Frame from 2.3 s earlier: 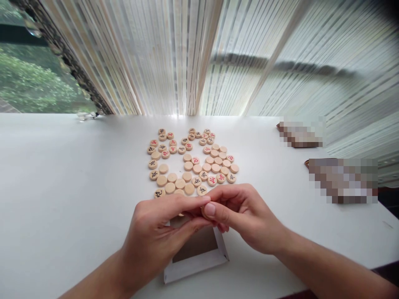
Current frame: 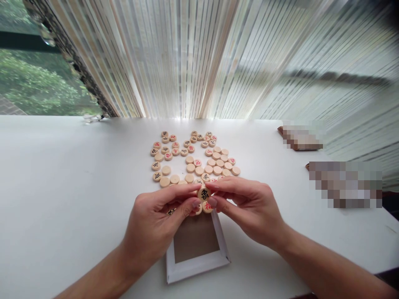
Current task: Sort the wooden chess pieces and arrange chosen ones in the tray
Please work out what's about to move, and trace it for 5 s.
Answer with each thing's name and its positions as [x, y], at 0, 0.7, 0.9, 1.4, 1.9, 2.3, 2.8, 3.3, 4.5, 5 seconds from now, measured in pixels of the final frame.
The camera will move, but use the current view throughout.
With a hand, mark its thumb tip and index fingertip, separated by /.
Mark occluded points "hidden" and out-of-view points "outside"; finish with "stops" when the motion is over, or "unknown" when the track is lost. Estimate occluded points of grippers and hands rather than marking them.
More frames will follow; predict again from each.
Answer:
wooden chess piece with black elephant character: [204, 194] [204, 194] [204, 195] [204, 196] [207, 202] [210, 209] [208, 204] [214, 214] [212, 211] [208, 203]
left hand: [198, 200]/[203, 188] [201, 204]/[206, 186] [200, 202]/[206, 187] [200, 202]/[206, 190] [207, 216]/[215, 192] [209, 219]/[224, 197] [211, 216]/[215, 196] [207, 218]/[220, 205] [209, 218]/[218, 203] [202, 209]/[213, 199]
right hand: [209, 201]/[203, 186] [208, 205]/[202, 188] [207, 206]/[203, 190] [207, 202]/[205, 207] [204, 210]/[203, 207] [204, 207]/[208, 216] [205, 214]/[205, 213] [203, 240]/[210, 218] [214, 202]/[211, 226] [209, 205]/[201, 209]

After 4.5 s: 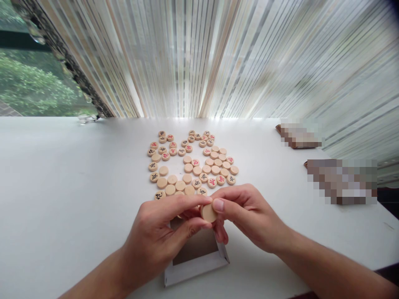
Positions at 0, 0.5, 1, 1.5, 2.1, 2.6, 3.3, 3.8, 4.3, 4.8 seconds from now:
wooden chess piece with black elephant character: [209, 213] [205, 204] [202, 205] [205, 209] [204, 211] [180, 243] [170, 239] [168, 234] [169, 230] [168, 231]
left hand: [206, 219]/[215, 203] [199, 210]/[210, 199] [192, 206]/[202, 212] [196, 210]/[206, 218] [178, 191]/[188, 190] [170, 179]/[175, 176] [171, 182]/[179, 180] [171, 184]/[180, 181] [174, 183]/[181, 182] [170, 179]/[177, 177]
right hand: [210, 203]/[208, 228] [206, 206]/[198, 210] [203, 217]/[198, 199] [205, 220]/[199, 208] [203, 221]/[203, 210] [185, 245]/[181, 244] [173, 243]/[174, 251] [174, 237]/[172, 246] [175, 235]/[175, 243] [194, 215]/[191, 221]

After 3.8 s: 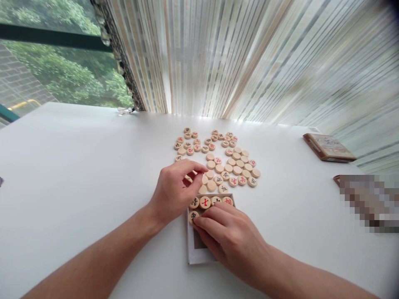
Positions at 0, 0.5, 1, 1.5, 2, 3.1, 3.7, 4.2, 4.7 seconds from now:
wooden chess piece with black elephant character: [208, 142] [208, 142] [208, 142] [208, 142] [208, 142] hidden [215, 136] [223, 188] [228, 191]
left hand: [200, 175]/[208, 174] [202, 175]/[209, 175] [199, 171]/[205, 170] [179, 151]/[181, 149] [185, 162]/[189, 163] [182, 154]/[187, 154] [186, 155]/[189, 154] [223, 187]/[226, 183] [226, 192]/[230, 188]
right hand: [200, 222]/[197, 230] [199, 220]/[198, 228] [221, 205]/[217, 210] [227, 191]/[228, 204] [228, 166]/[228, 175] [207, 144]/[206, 143] [210, 142]/[206, 138] [225, 199]/[221, 181] [231, 195]/[231, 187]

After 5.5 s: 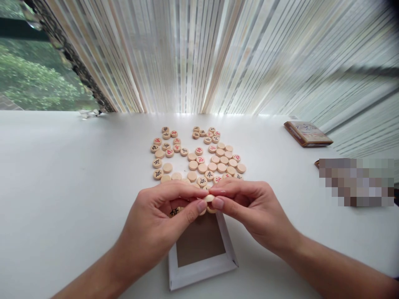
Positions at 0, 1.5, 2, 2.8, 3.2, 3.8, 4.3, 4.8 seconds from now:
wooden chess piece with black elephant character: [209, 200] [209, 196] [211, 201] [215, 205] [215, 201] [216, 210] [215, 203] [221, 211]
left hand: [208, 203]/[215, 196] [211, 201]/[212, 186] [215, 209]/[215, 194] [209, 213]/[218, 198] [209, 210]/[218, 193] [218, 221]/[228, 205] [212, 214]/[218, 196] [214, 223]/[226, 206]
right hand: [211, 204]/[211, 196] [214, 204]/[206, 186] [212, 222]/[204, 189] [215, 205]/[209, 203] [215, 226]/[206, 191] [210, 215]/[211, 213] [213, 219]/[205, 193] [220, 247]/[222, 211]

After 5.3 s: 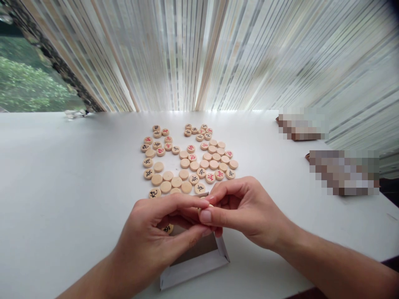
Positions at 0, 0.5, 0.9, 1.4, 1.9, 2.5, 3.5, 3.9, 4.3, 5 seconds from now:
wooden chess piece with black elephant character: [207, 210] [206, 211] [199, 202] [197, 195] [196, 194] [196, 198] [205, 206] [203, 206] [203, 205] [204, 208]
left hand: [208, 227]/[214, 210] [208, 224]/[212, 210] [204, 213]/[204, 196] [199, 203]/[198, 188] [199, 204]/[198, 183] [197, 203]/[201, 192] [201, 214]/[213, 198] [206, 217]/[212, 200] [202, 216]/[206, 200] [207, 219]/[212, 202]
right hand: [202, 239]/[206, 213] [201, 229]/[203, 210] [200, 212]/[194, 195] [201, 210]/[199, 185] [202, 210]/[199, 183] [199, 211]/[192, 200] [195, 230]/[203, 210] [200, 212]/[201, 211] [198, 241]/[201, 210] [195, 221]/[204, 217]

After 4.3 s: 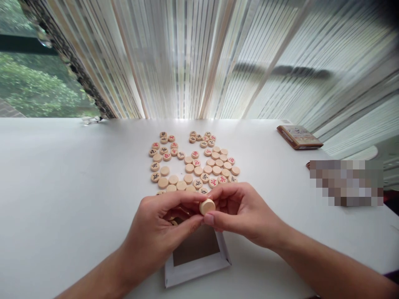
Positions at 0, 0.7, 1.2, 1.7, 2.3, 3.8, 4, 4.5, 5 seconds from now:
wooden chess piece with black elephant character: [208, 207] [209, 210] [209, 209] [207, 207] [198, 217] [171, 230] stops
left hand: [207, 217]/[211, 202] [212, 219]/[216, 204] [211, 221]/[214, 205] [199, 208]/[204, 210] [175, 179]/[179, 176] [175, 181]/[182, 179] [175, 180]/[182, 179] [175, 179]/[181, 178] [172, 177]/[176, 175]
right hand: [204, 238]/[206, 211] [201, 219]/[209, 217] [203, 223]/[207, 214] [202, 221]/[195, 203] [199, 223]/[199, 212] [175, 236]/[170, 240] [177, 235]/[174, 241] [177, 236]/[172, 240] [214, 183]/[216, 193]

